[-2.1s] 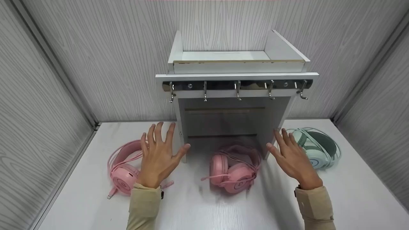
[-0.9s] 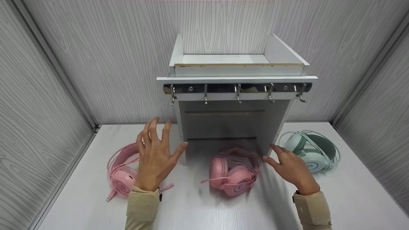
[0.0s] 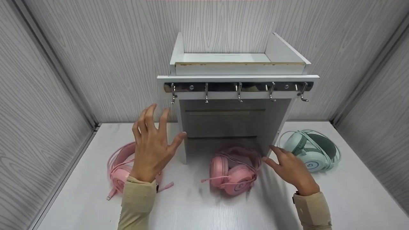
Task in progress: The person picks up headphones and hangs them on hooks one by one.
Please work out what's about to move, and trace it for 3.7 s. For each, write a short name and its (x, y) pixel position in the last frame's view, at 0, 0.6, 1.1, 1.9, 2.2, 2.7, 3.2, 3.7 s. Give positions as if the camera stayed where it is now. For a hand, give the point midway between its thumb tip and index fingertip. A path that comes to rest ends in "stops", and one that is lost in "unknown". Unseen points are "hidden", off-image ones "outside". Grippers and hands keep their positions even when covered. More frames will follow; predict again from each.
left hand: (174, 119) (173, 109) (176, 101) (181, 94) (184, 91) unknown

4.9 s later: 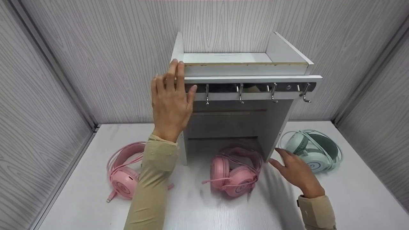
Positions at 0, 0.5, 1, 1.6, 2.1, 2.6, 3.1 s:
right hand: (270, 151) (274, 151) (277, 149) (279, 147) (281, 148) (284, 150) (286, 151)

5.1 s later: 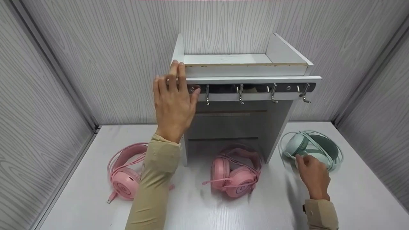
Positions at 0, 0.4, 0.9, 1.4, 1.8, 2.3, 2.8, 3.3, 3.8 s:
right hand: (296, 155) (297, 158) (302, 156) (306, 156) (310, 158) (312, 162) (320, 159) stops

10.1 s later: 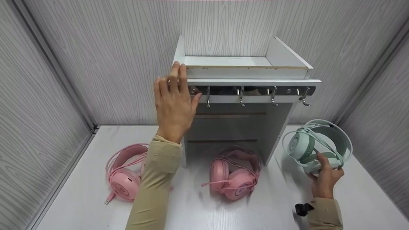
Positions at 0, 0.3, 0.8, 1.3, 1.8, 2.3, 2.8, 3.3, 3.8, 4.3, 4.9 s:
mint green headphones: (318, 146) (318, 145) (318, 142) (320, 142) (321, 142) (326, 142) stops

